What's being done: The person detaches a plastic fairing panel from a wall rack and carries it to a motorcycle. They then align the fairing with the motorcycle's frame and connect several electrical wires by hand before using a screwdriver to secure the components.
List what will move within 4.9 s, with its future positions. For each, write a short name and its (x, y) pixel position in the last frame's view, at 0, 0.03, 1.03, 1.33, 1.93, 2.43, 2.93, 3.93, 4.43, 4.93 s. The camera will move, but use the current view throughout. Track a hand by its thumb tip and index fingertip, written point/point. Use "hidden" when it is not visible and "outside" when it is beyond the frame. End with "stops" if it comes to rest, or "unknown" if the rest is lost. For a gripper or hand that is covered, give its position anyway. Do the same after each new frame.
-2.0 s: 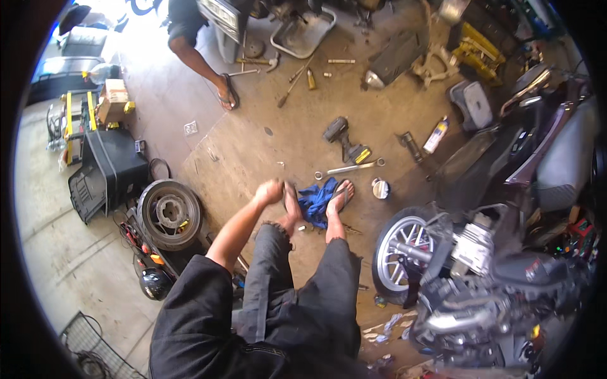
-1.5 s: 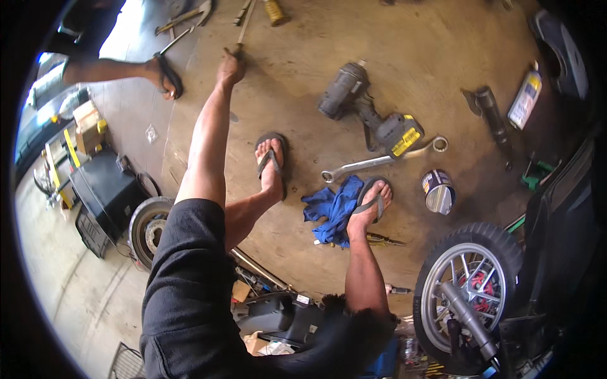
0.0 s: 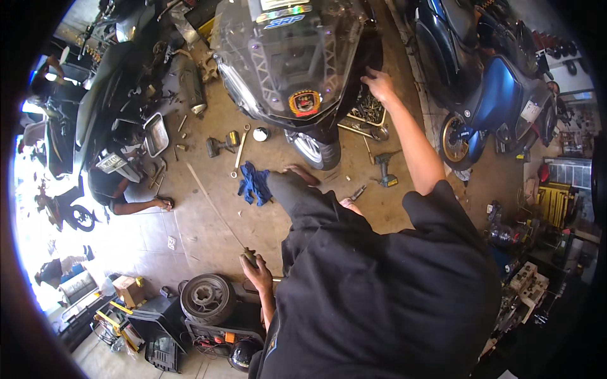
long screwdriver: (222, 218) (230, 218) (382, 31) (387, 26) (384, 22) outside outside outside (364, 4) (367, 4)
red and yellow wires with connector: hidden hidden hidden hidden hidden (345, 30) (341, 37) (343, 46) stops
left hand: (256, 254)/(251, 250) (261, 255)/(257, 251) (387, 92)/(376, 87) (387, 85)/(375, 76) (366, 47)/(356, 43) (359, 60)/(345, 55) (349, 37)/(342, 40) (350, 43)/(343, 47) stops
right hand: (361, 78)/(366, 67) (360, 77)/(365, 67) (394, 80)/(360, 76) (385, 78)/(364, 78) (384, 71)/(377, 78) (391, 29)/(387, 32) outside outside outside outside

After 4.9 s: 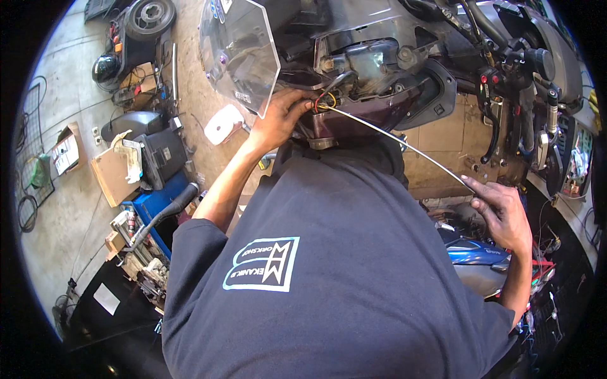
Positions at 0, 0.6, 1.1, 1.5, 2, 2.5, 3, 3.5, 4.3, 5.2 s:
long screwdriver: (417, 151) (414, 150) (412, 152) (416, 156) (256, 44) (244, 69) (259, 51) (274, 46) (300, 43) (413, 152)
red and yellow wires with connector: (324, 101) (327, 102) (326, 101) (325, 99) (321, 102) (322, 106) (337, 98) (343, 101) (343, 96) (331, 97)
left hand: (311, 104)/(313, 95) (312, 107)/(311, 101) (313, 105)/(314, 98) (314, 106)/(314, 100) (311, 104)/(314, 99) (315, 108)/(317, 97) (322, 109)/(323, 99) (323, 108)/(325, 98) (326, 108)/(324, 96) (316, 102)/(316, 93)
right hand: (474, 204)/(467, 177) (485, 204)/(472, 177) (478, 205)/(467, 180) (483, 200)/(480, 179) (334, 118)/(340, 105) (327, 116)/(334, 108) (335, 111)/(344, 101) (337, 109)/(352, 103) (337, 106)/(352, 96) (457, 201)/(458, 191)

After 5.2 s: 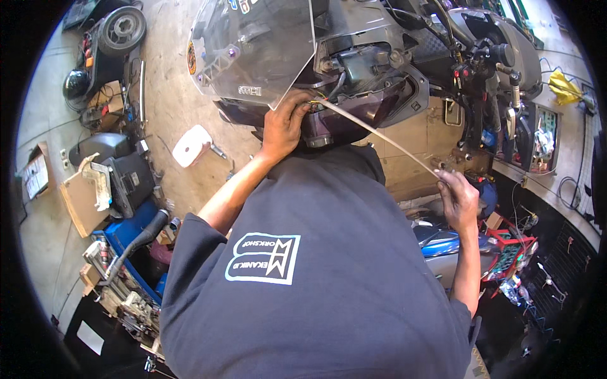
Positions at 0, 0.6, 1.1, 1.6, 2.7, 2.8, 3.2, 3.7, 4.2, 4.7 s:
long screwdriver: (396, 146) (324, 31) (319, 37) (316, 37) (316, 40) (316, 41) (316, 42) (316, 41) (318, 41) (436, 128)
right hand: (443, 183)/(443, 174) (328, 103)/(335, 88) (323, 102)/(337, 89) (325, 103)/(337, 88) (324, 101)/(334, 86) (324, 101)/(333, 86) (325, 102)/(333, 85) (324, 102)/(331, 85) (325, 100)/(334, 76) (461, 200)/(461, 163)

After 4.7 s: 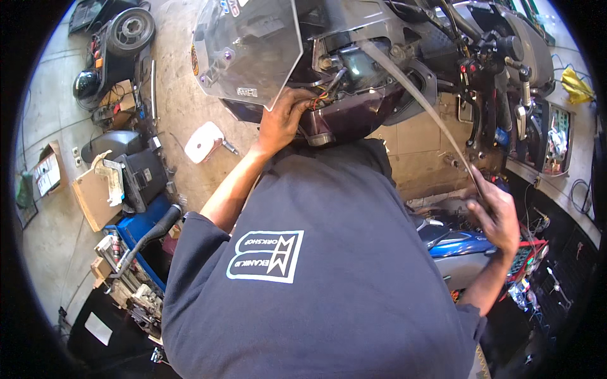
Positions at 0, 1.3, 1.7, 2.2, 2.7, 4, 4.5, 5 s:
long screwdriver: (442, 126) (399, 148) (399, 151) (400, 150) (404, 144) (399, 130) (438, 126) (398, 87)
right hand: (467, 203)/(468, 164) (455, 201)/(442, 172) (453, 204)/(441, 176) (457, 210)/(445, 177) (474, 206)/(452, 167) (488, 176)/(446, 138) (503, 184)/(481, 142) (454, 177)/(448, 147)

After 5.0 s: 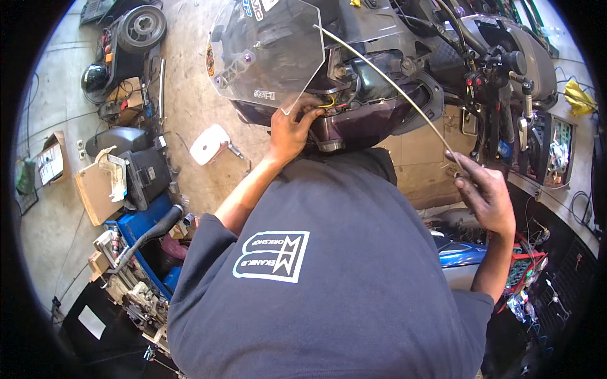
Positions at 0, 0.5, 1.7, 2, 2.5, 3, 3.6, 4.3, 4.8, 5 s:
long screwdriver: (408, 98) (387, 118) (418, 160) (410, 156) (412, 151) (411, 152) (410, 148) (415, 148) (422, 132) (424, 130)
left hand: (319, 111)/(317, 103) (315, 110)/(303, 93) (312, 111)/(306, 101) (310, 110)/(305, 102) (314, 110)/(313, 102) (316, 109)/(313, 103) (317, 107)/(315, 103) (312, 110)/(318, 106) stops
right hand: (458, 186)/(453, 156) (433, 193)/(430, 165) (472, 226)/(465, 186) (468, 216)/(455, 183) (473, 206)/(458, 175) (474, 208)/(457, 174) (475, 203)/(457, 170) (485, 202)/(461, 167) (500, 183)/(466, 144) (505, 175)/(469, 139)

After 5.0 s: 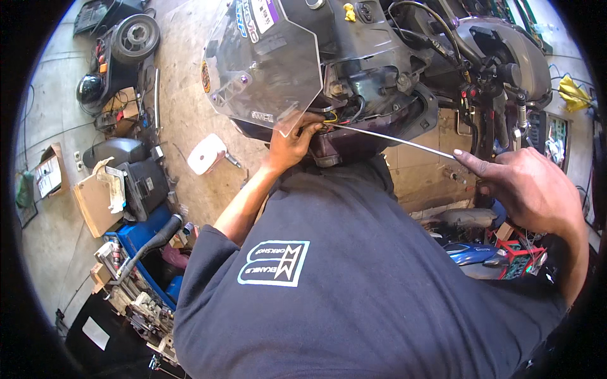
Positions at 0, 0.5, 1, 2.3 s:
long screwdriver: (419, 147) (423, 151) (426, 147) (319, 180)
left hand: (317, 125)/(317, 120) (315, 125)/(314, 119) (319, 127)/(319, 117) (373, 201)/(379, 189)
right hand: (498, 189)/(463, 155) (494, 193)/(469, 160) (505, 210)/(481, 164) (358, 188)/(343, 170)

